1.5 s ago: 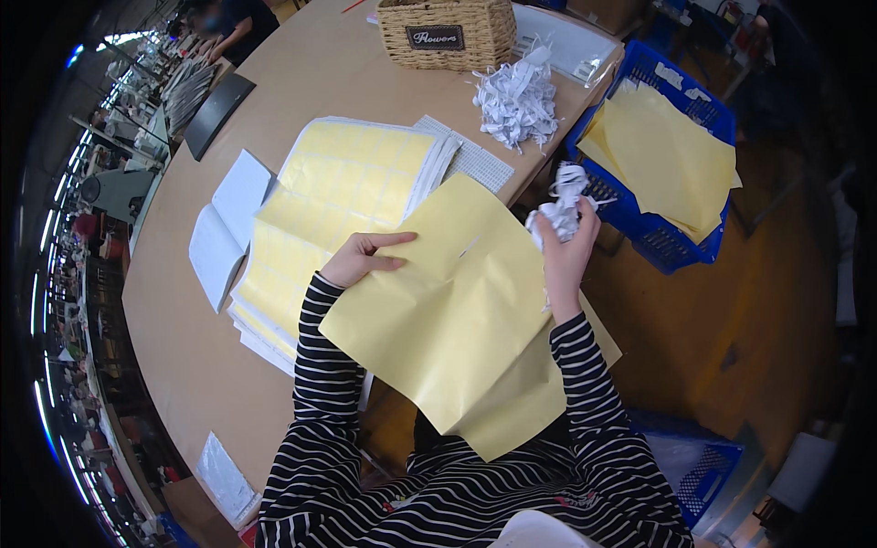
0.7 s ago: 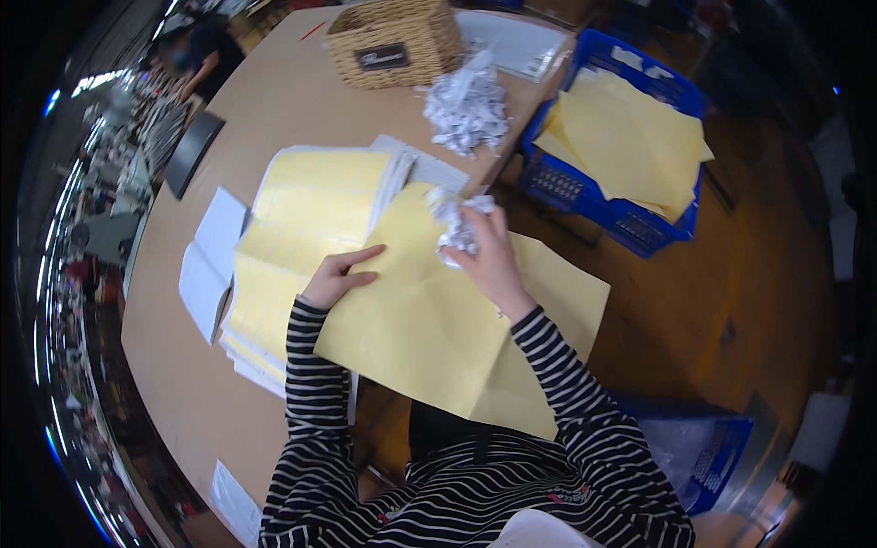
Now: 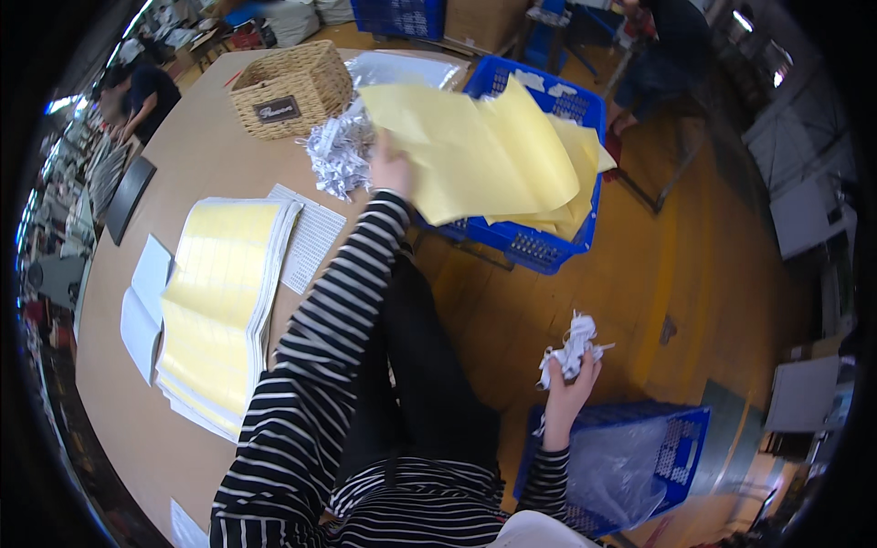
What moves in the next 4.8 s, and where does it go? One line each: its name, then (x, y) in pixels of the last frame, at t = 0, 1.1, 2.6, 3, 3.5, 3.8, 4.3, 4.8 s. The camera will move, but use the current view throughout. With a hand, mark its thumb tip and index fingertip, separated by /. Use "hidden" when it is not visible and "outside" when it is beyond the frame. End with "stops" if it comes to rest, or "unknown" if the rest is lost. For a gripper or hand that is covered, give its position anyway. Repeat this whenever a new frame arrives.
plain yellow backing sheet: (473, 153) (503, 163) stops
wad of white paper strips: (571, 351) (415, 302) (328, 357) (313, 357) (316, 355) (364, 326) (337, 123) (339, 141)
left hand: (402, 157)/(387, 132) (375, 345)/(370, 294) (345, 384)/(341, 319) (333, 364)/(319, 343) (260, 337)/(302, 334) (337, 390)/(349, 312) (288, 401)/(303, 366) (237, 423)/(239, 397)
right hand: (555, 360)/(584, 345) (418, 318)/(435, 281) (356, 382)/(348, 330) (370, 376)/(354, 351) (353, 394)/(351, 356) (401, 333)/(397, 313) (343, 140)/(345, 115) (342, 173)/(348, 152)

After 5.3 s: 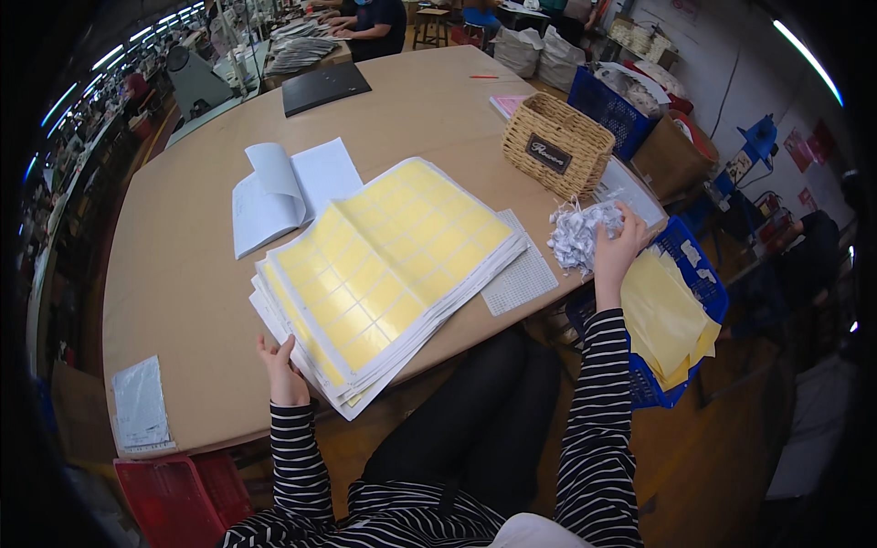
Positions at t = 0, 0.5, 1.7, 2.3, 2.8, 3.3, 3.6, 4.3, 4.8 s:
thick stack of yellow label sheets: (386, 271) (380, 276) (372, 268) (302, 310) (207, 360) (228, 355) (231, 341) stops
left hand: (284, 337)/(261, 333) (318, 337)/(301, 319) (297, 325)/(275, 300) (209, 363)/(193, 337) (142, 404)/(126, 379) (209, 349)/(208, 327) (418, 417)/(434, 415) (452, 433)/(462, 431) (452, 437)/(461, 435)
right hand: (606, 218)/(617, 211) (535, 303)/(547, 304) (568, 421)/(566, 415) (581, 431)/(577, 427) (563, 400)/(558, 399) (659, 391)/(657, 384) (650, 380)/(647, 381) (640, 368)/(638, 369) (633, 380)/(631, 390)

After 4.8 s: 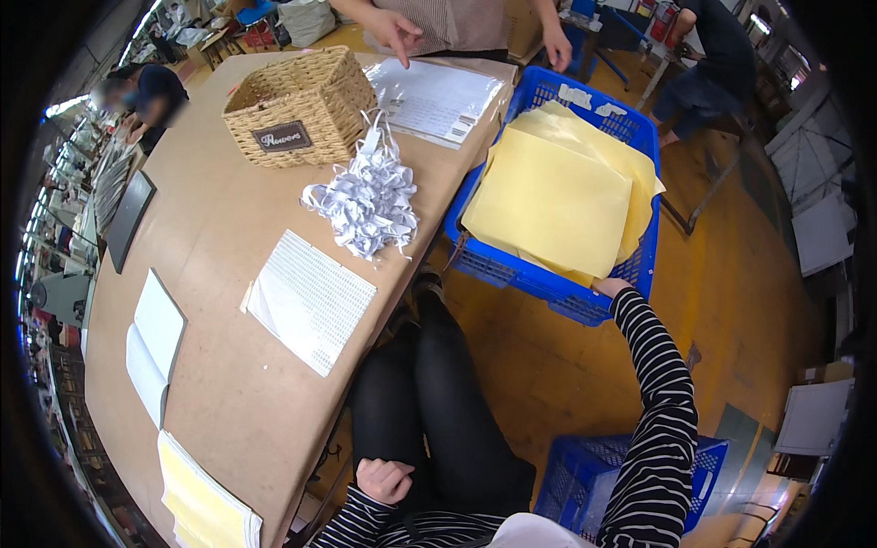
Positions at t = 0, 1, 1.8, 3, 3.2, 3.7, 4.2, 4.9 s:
slim metal hand tool: hidden hidden hidden (596, 273) (587, 279) (587, 243) (480, 55) (480, 55)
left hand: (403, 476)/(409, 471) (403, 470)/(405, 461) (401, 472)/(406, 468) (408, 464)/(411, 463) (408, 463)/(410, 462) (411, 462)/(413, 460) (418, 437)/(414, 415) (396, 399)/(401, 388)
right hand: (587, 281)/(594, 288) (577, 286)/(578, 295) (573, 283)/(580, 285) (622, 290)/(616, 285) (615, 295)/(611, 285) (609, 257)/(603, 241) (435, 414)/(430, 405) (405, 440)/(393, 408)

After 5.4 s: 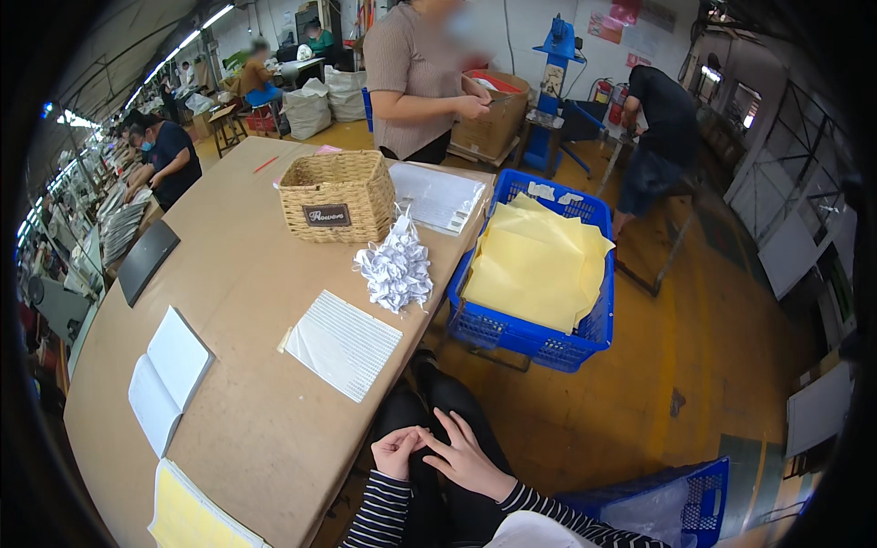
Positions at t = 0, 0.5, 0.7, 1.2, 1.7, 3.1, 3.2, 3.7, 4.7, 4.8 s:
thick stack of yellow label sheets: (196, 516) (196, 516) (196, 516) (196, 516) (196, 516) outside outside (270, 444) (297, 479) (297, 479)
left hand: (413, 432)/(417, 427) (414, 434)/(420, 432) (412, 432)/(417, 433) (416, 436)/(421, 432) (428, 444)/(434, 448) outside/(205, 547) outside (384, 436)/(369, 407) outside unknown
right hand: (427, 459)/(419, 430) (429, 466)/(422, 434) (427, 459)/(418, 432) (432, 450)/(423, 426) (443, 459)/(434, 441) (481, 415)/(475, 406) (478, 415)/(470, 408) (522, 408)/(519, 400) (485, 382)/(479, 372) (512, 386)/(504, 376)

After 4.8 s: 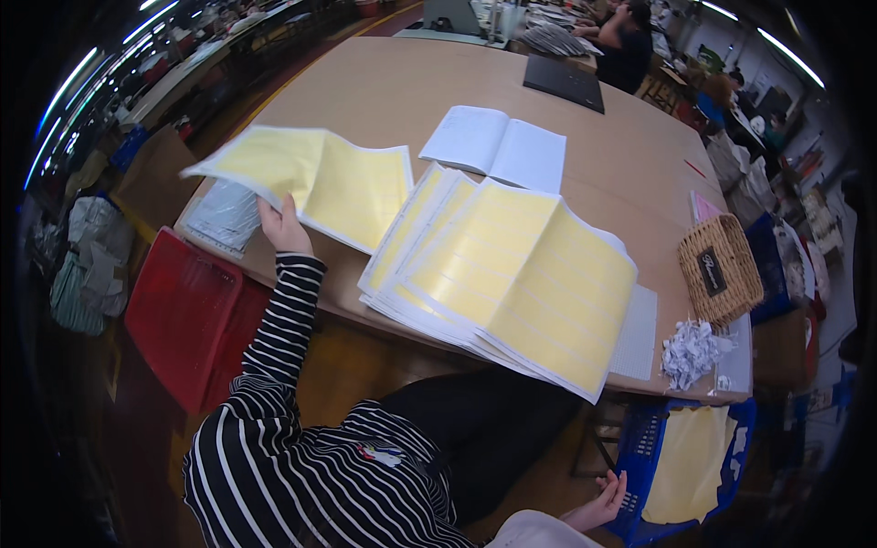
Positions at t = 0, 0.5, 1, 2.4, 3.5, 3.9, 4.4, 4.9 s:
thin sheaf of yellow label sheets: (312, 178) (513, 41) (547, 267) stops
single yellow label sheet: hidden hidden hidden (544, 262) (633, 480) (588, 458) (570, 430) (571, 434)
left hand: (287, 194)/(269, 180) (485, 56)/(447, 8) (508, 314)/(498, 292) (434, 266)/(424, 262) (556, 507)/(582, 487) (541, 460)/(556, 442) (520, 438)/(550, 424) (522, 446)/(552, 432)
right hand: (619, 480)/(623, 470) (600, 488)/(603, 485) (606, 503)/(600, 500) (577, 461)/(579, 457) (564, 512)/(580, 504) (551, 466)/(554, 457) (535, 446)/(538, 440) (535, 450)/(538, 446)

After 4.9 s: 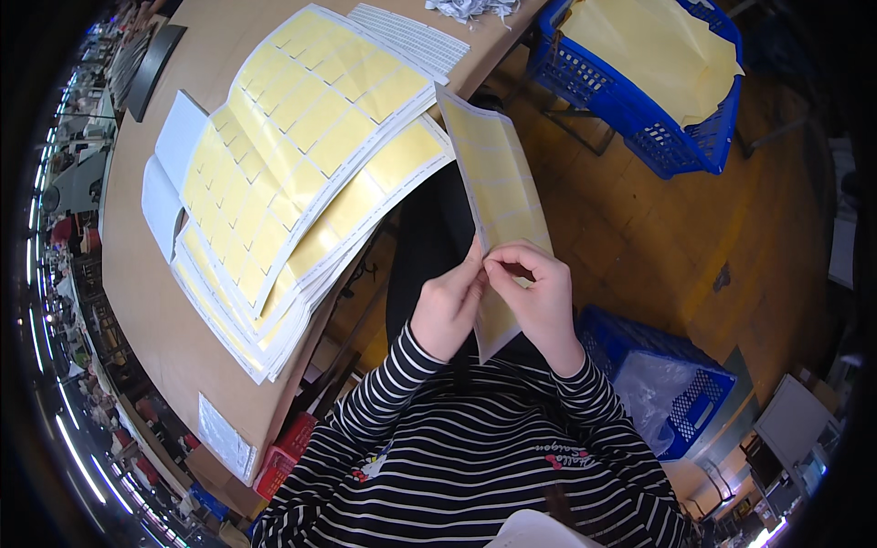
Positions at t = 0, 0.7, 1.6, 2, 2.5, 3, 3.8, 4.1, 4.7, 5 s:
left hand: (479, 279)/(480, 230) (460, 253)/(466, 229) (449, 300)/(458, 250) (448, 300)/(465, 255) (464, 297)/(474, 260) (465, 301)/(474, 261) unknown
right hand: (490, 267)/(487, 260) (491, 295)/(489, 281) (476, 269)/(478, 260) (480, 268)/(483, 263) (490, 275)/(493, 267) (491, 276)/(496, 270) (493, 283)/(492, 274) (494, 280)/(492, 271) stops

